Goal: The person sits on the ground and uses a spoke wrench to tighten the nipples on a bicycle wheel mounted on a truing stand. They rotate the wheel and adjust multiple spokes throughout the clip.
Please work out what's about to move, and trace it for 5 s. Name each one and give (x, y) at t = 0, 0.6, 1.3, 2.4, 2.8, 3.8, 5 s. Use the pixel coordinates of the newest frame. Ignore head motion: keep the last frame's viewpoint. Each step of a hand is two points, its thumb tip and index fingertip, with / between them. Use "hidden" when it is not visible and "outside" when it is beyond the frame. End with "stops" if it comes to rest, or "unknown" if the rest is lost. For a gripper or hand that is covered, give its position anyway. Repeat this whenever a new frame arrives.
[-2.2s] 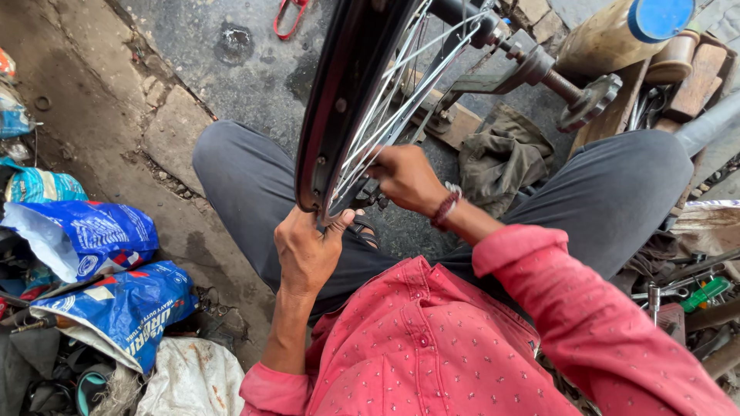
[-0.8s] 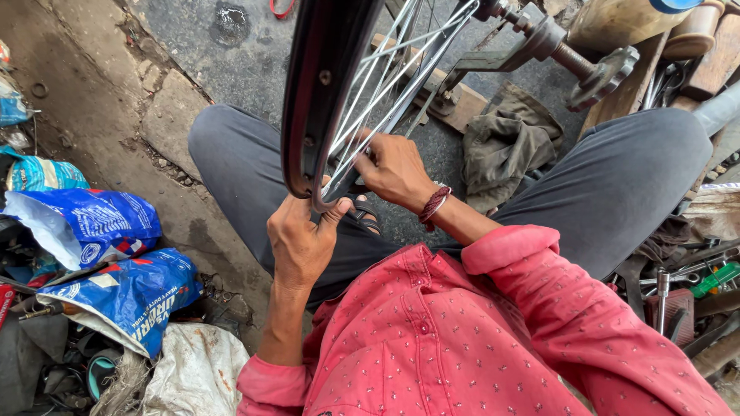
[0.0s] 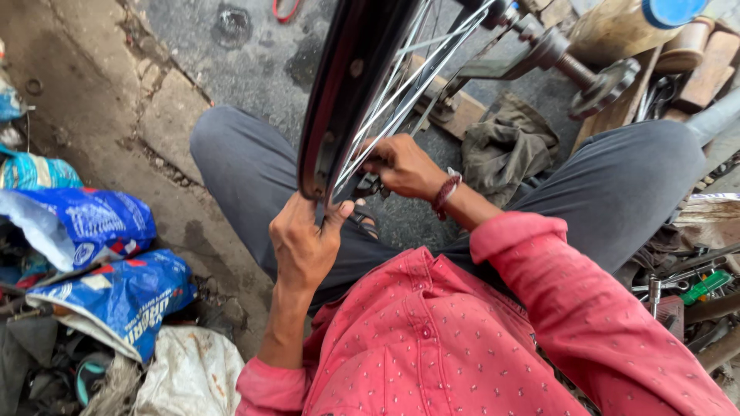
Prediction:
small round metal spoke wrench: (371, 161) (378, 164) (365, 159) (389, 157) (386, 153) (367, 155) (370, 158)
right hand: (368, 162)/(356, 152) (380, 164)/(375, 149) (360, 168)/(359, 143) (390, 158)/(378, 145) (385, 160)/(383, 140) (345, 157)/(350, 146) (379, 162)/(363, 160)

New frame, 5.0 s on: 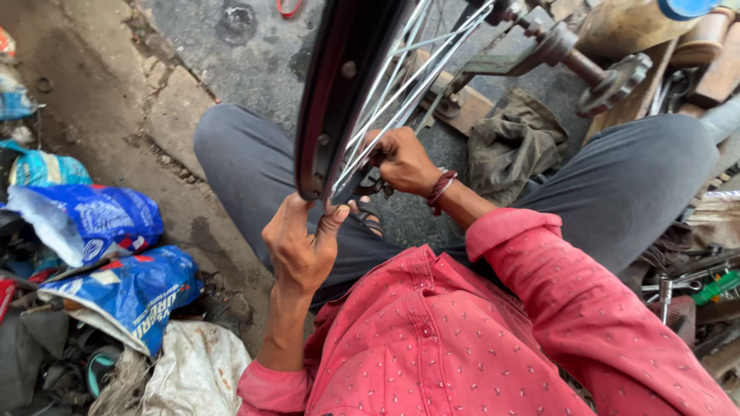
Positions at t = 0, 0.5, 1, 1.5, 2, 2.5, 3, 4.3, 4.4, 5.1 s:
black-rimmed spoked bicycle wheel: (372, 79) (372, 83) (372, 80) (350, 94) (338, 94) (335, 96) (336, 96) (347, 94) (339, 88) (309, 88)
small round metal spoke wrench: (375, 155) (437, 157) (544, 86) (535, 85) (529, 87) (530, 86) (530, 86) (527, 85) (525, 87) (518, 89)
left hand: (347, 203)/(323, 195) (354, 202)/(333, 191) (342, 218)/(279, 173) (345, 211)/(307, 182) (342, 213)/(309, 193) (340, 212)/(309, 194) (338, 212)/(307, 193) (319, 215)/(233, 165) (317, 206)/(248, 166) (337, 205)/(307, 179)
right hand: (384, 159)/(368, 156) (438, 150)/(434, 138) (551, 74)/(563, 61) (535, 71)/(553, 52) (538, 69)/(552, 51) (541, 70)/(553, 53) (539, 70)/(551, 51) (536, 71)/(549, 51) (535, 68)/(549, 51) (527, 75)/(540, 53)

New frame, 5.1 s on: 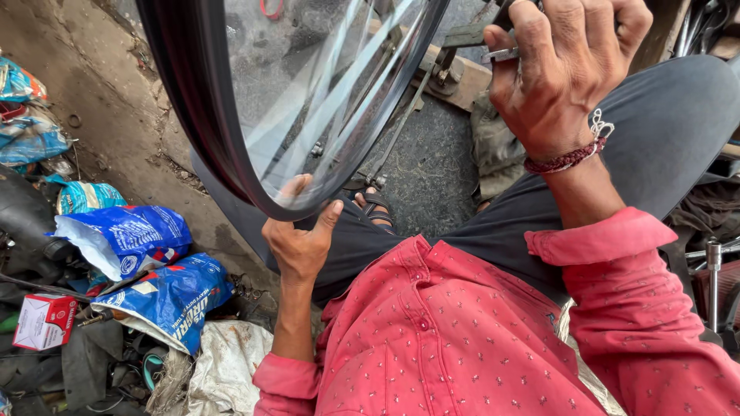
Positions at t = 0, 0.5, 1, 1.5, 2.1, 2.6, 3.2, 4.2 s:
black-rimmed spoked bicycle wheel: (295, 87) (285, 92) (282, 92) (279, 93) (281, 94) (285, 94) (291, 93) (299, 95)
small round metal spoke wrench: (502, 54) (501, 56) (501, 56) (502, 57) (501, 56) (502, 56) (501, 55) (471, 125)
left hand: (339, 200)/(307, 178) (338, 197)/(314, 181) (337, 197)/(315, 181) (335, 197)/(313, 181) (335, 197)/(314, 181) (338, 196)/(317, 180) (335, 195)/(308, 181) (341, 191)/(322, 178)
right hand: (511, 38)/(519, 11) (513, 40)/(519, 14) (513, 39)/(521, 20) (517, 42)/(519, 19) (519, 43)/(517, 15) (520, 40)/(520, 14) (518, 38)/(520, 14) (477, 97)/(478, 90)

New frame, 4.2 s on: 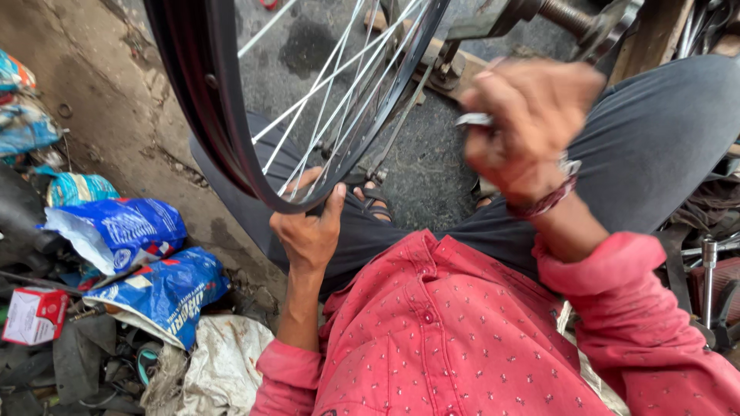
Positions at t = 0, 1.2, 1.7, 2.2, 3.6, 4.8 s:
black-rimmed spoked bicycle wheel: (298, 87) (333, 82) (331, 81) (326, 80) (306, 88) (314, 88)
small round metal spoke wrench: (474, 120) (425, 139) stops
left hand: (340, 185)/(322, 172) (341, 188)/(315, 181) (341, 187)/(313, 176) (349, 184)/(322, 168) (345, 193)/(316, 178) (332, 192)/(305, 183)
right hand: (481, 92)/(483, 84) (427, 141)/(421, 125) stops

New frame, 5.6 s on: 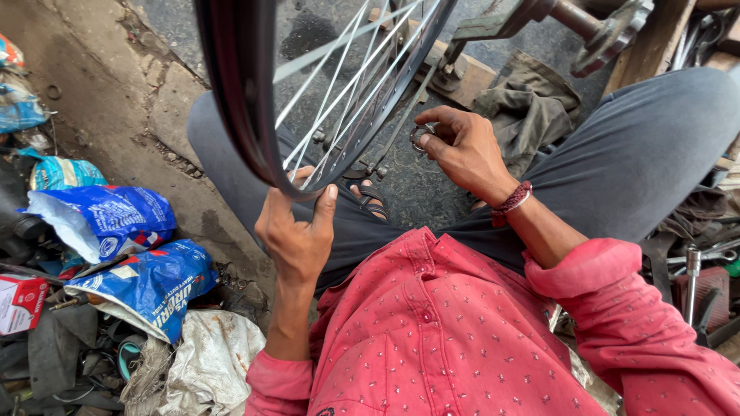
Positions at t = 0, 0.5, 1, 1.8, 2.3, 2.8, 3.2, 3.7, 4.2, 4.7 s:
black-rimmed spoked bicycle wheel: (314, 81) (318, 82) (323, 80) (324, 81) (319, 81) (326, 82) (328, 81) (324, 82) (328, 82) (333, 85)
small round metal spoke wrench: (422, 138) (424, 136) (391, 140) (358, 138) (350, 137) (354, 131) (370, 120) (387, 127) (376, 132) (366, 139)
left hand: (332, 186)/(307, 173) (338, 183)/(314, 171) (347, 181)/(325, 167) (350, 180)/(326, 168) (349, 181)/(327, 169) (351, 180)/(330, 170) (351, 181)/(330, 169) (345, 183)/(326, 170) (345, 183)/(319, 170) (344, 185)/(319, 172)
right hand: (424, 141)/(420, 125) (425, 140)/(420, 123) (394, 144)/(385, 128) (358, 141)/(351, 119) (343, 144)/(354, 134) (342, 126)/(342, 118) (363, 119)/(375, 116) (387, 131)/(388, 109) (364, 145)/(374, 126) (356, 149)/(370, 114)

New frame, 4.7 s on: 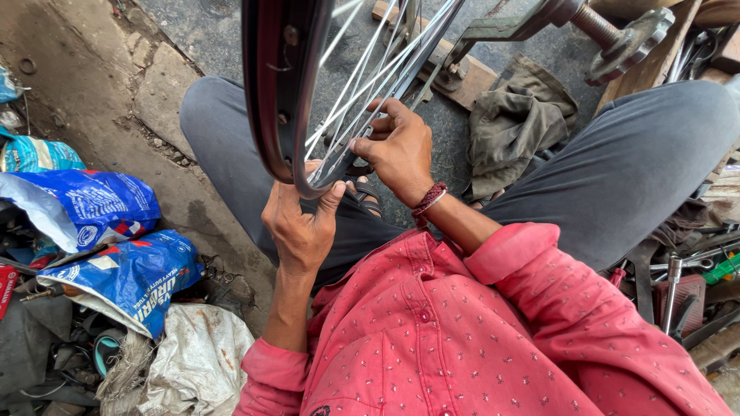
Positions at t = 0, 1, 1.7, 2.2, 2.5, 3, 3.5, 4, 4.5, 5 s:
small round metal spoke wrench: (364, 135) (357, 129) (364, 131) (365, 132) (376, 124) (382, 134) (363, 133) (364, 127) (367, 129) (382, 131)
left hand: (342, 181)/(317, 167) (340, 176)/(314, 165) (343, 179)/(319, 169) (344, 179)/(319, 167) (341, 180)/(314, 168) (335, 185)/(301, 170) (331, 187)/(300, 174) (335, 186)/(303, 170) (337, 183)/(306, 167) (344, 179)/(321, 168)
right hand: (354, 145)/(370, 110) (346, 140)/(344, 109) (345, 136)/(383, 152) (364, 143)/(351, 134) (379, 126)/(381, 120) (384, 139)/(382, 118) (356, 134)/(363, 116) (361, 132)/(356, 107) (371, 134)/(352, 119) (384, 136)/(377, 119)

